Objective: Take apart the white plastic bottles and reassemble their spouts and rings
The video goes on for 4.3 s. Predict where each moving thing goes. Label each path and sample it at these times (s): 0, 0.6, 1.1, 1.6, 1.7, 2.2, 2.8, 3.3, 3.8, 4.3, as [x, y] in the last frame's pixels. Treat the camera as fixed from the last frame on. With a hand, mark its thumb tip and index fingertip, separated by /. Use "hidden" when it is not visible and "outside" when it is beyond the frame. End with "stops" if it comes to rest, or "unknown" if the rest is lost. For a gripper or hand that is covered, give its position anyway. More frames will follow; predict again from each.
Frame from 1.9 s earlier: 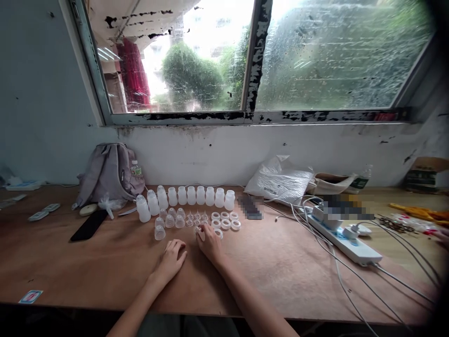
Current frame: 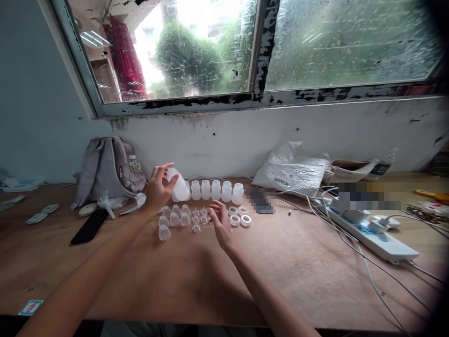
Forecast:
white plastic bottle: [180, 187] [225, 231] [231, 237] [235, 227] [233, 228] [235, 225] [234, 229] [234, 232] [232, 244] [225, 234]
clear dome cap: [168, 173] [206, 235] [207, 243] [193, 228] [195, 228] [178, 223] stops
white screw ring: [173, 177] [213, 233] [214, 239] [219, 226] [217, 228] [219, 225] [218, 228] [218, 231] [218, 248] [210, 237]
left hand: [177, 177]/[174, 166] [216, 242]/[212, 229] [212, 246]/[206, 249] [198, 230]/[192, 224] [198, 232]/[195, 226] [183, 221]/[179, 219] [179, 226]/[178, 218] [207, 238]/[209, 219] [223, 261]/[222, 256] [209, 239]/[211, 231]
right hand: [213, 209]/[212, 203] [231, 216]/[231, 222] [239, 219]/[237, 222] [241, 217]/[238, 217] [239, 220]/[237, 218] [241, 217]/[239, 215] [238, 222]/[237, 216] [240, 224]/[238, 220] [234, 232]/[232, 229] [232, 221]/[223, 222]

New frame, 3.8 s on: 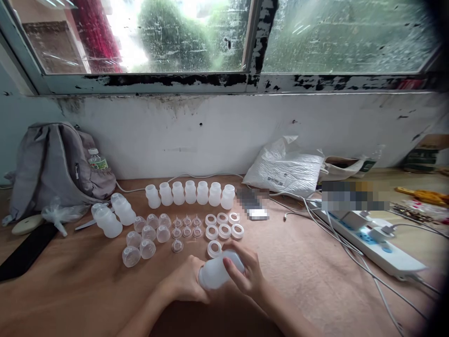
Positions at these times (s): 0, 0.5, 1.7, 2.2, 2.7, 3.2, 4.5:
white plastic bottle: [221, 270] [211, 253] [222, 239] [223, 237] [230, 223] [213, 231] [140, 203]
white screw ring: [203, 276] [193, 259] [202, 243] [196, 247] [195, 260] stops
clear silicone spout: hidden hidden [194, 245] [190, 251] [193, 256] stops
left hand: [209, 297]/[207, 288] [192, 262]/[194, 251] [195, 254]/[196, 240] [192, 249]/[183, 261] [194, 249]/[190, 255] [189, 244]/[188, 235] [143, 191]/[138, 197]
right hand: [224, 260]/[221, 254] [221, 242]/[210, 241] [230, 228]/[223, 228] [233, 227]/[228, 226] [236, 223]/[224, 231] [219, 248]/[228, 232] [211, 260]/[211, 239]

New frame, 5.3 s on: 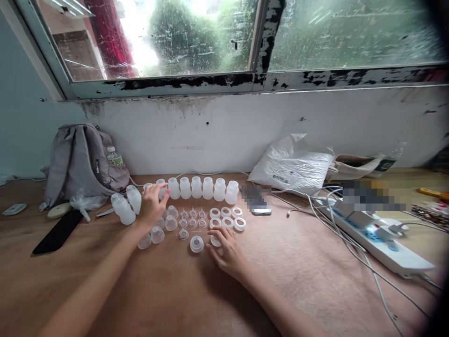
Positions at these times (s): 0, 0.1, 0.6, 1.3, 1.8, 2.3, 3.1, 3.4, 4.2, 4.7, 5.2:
white plastic bottle: [135, 200] [135, 200] [135, 200] [135, 200] [135, 200] [135, 200] [135, 200] [135, 200] [138, 202] [133, 184] [213, 240]
clear dome cap: [131, 191] [131, 191] [131, 191] [131, 191] [131, 191] [131, 191] [131, 191] [131, 191] [131, 191] [112, 176] [185, 239]
white screw ring: [196, 245] [196, 245] [200, 242] [200, 248] [176, 224] [171, 217] [199, 246] [224, 236] [228, 238] stops
white screw ring: hidden hidden hidden hidden hidden hidden hidden hidden hidden [118, 179] [194, 240]
clear silicone spout: [196, 242] [196, 242] [204, 241] [207, 247] [212, 241] [193, 233] hidden hidden [192, 233] stops
left hand: [169, 192]/[169, 187] [178, 207]/[181, 201] [194, 239]/[197, 229] [202, 252]/[205, 239] [180, 227]/[178, 215] [174, 223]/[176, 215] [201, 257]/[198, 234] [193, 241]/[194, 231] [135, 191]/[131, 184] [120, 177]/[113, 168] [189, 242]/[192, 232]
right hand: [210, 246]/[206, 235] [208, 249]/[200, 235] [209, 242]/[208, 243] [210, 249]/[207, 246] [211, 240]/[206, 234] [194, 234]/[190, 229] [203, 252]/[202, 254] [222, 240]/[225, 245] [224, 226]/[226, 233] [228, 225]/[225, 228] [223, 230]/[219, 232]

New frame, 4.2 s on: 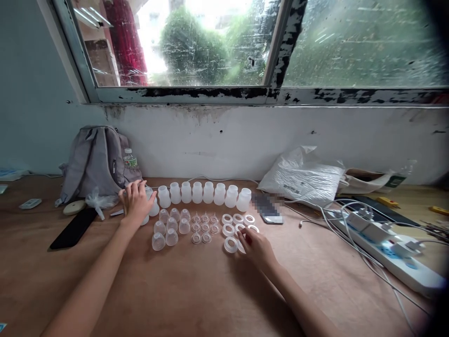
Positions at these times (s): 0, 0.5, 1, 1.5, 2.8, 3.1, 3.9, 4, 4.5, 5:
white plastic bottle: [152, 203] [153, 185] [229, 245] [232, 260] [220, 239] [230, 255] [213, 257] [215, 260] [218, 263] [220, 264]
clear dome cap: [148, 192] [136, 176] [203, 243] [203, 256] [185, 238] stops
white screw ring: hidden [144, 180] [214, 244] [215, 260] [220, 221] [240, 246] [228, 238] [231, 240] [233, 245] [235, 244]
clear silicone spout: hidden hidden hidden hidden [220, 210] [224, 217] [232, 234] [236, 233] [238, 238] [239, 238]
left hand: [154, 192]/[150, 185] [147, 177]/[139, 169] [209, 245]/[210, 236] [208, 241]/[211, 262] unknown
right hand: [239, 232]/[241, 239] [247, 231]/[242, 234] [243, 235]/[237, 237] [250, 251]/[242, 249] [235, 248]/[228, 235] [235, 244]/[235, 243] [237, 240]/[235, 232] [240, 235]/[239, 235] [241, 235]/[239, 238] [242, 234]/[242, 240]

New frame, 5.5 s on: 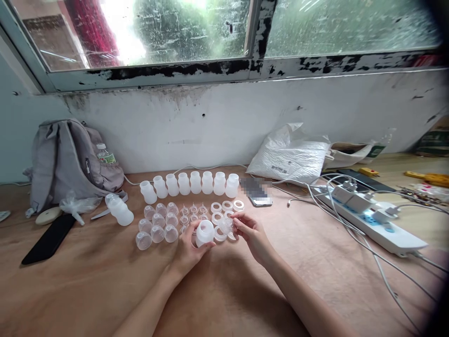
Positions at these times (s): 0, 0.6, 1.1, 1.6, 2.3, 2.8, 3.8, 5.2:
white plastic bottle: [204, 234] [197, 237] [135, 194] [138, 202] stops
white screw ring: [225, 226] [228, 224] [227, 225] [227, 226] [226, 228] [214, 232] [196, 243] [194, 234]
clear silicone spout: [231, 223] [233, 221] [231, 219] [232, 221] [231, 223] [222, 230] [205, 242] [218, 231]
left hand: [214, 243]/[205, 223] [197, 235]/[197, 234] [138, 186]/[132, 191] [141, 191]/[133, 198] [140, 193]/[133, 190] [215, 244]/[208, 216] [199, 248]/[201, 234] [197, 240]/[197, 225]
right hand: [234, 219]/[232, 219] [236, 219]/[234, 218] [236, 218]/[234, 219] [236, 219]/[233, 219] [234, 221]/[232, 221] [225, 229]/[224, 229] [208, 245]/[204, 243] [213, 230]/[208, 223]

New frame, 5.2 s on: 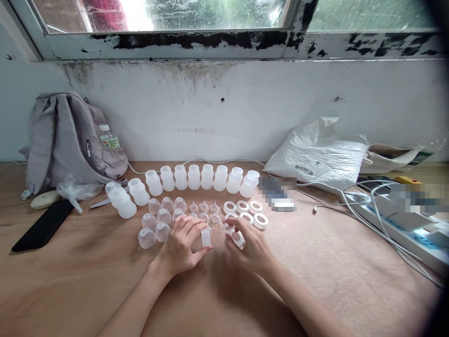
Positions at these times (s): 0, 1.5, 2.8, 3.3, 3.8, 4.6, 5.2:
white plastic bottle: [123, 202] [123, 202] [123, 202] [121, 201] [172, 218] [212, 265] [207, 248]
clear dome cap: [113, 190] [113, 190] [113, 190] [115, 188] [187, 193] [265, 232] [240, 234]
white screw ring: [206, 238] [210, 243] [266, 238] [267, 239] hidden hidden hidden
clear silicone spout: [235, 237] hidden [218, 231] stops
left hand: [210, 246]/[211, 228] [215, 248]/[211, 232] [195, 245]/[202, 238] [130, 204]/[106, 199] [174, 237]/[169, 221] [209, 254]/[221, 268] [216, 265]/[209, 242]
right hand: [230, 236]/[224, 227] [219, 250]/[214, 248] [266, 244]/[269, 231] [272, 244]/[272, 232] [263, 236]/[254, 225] [272, 218]/[260, 228] [240, 234]/[239, 227]

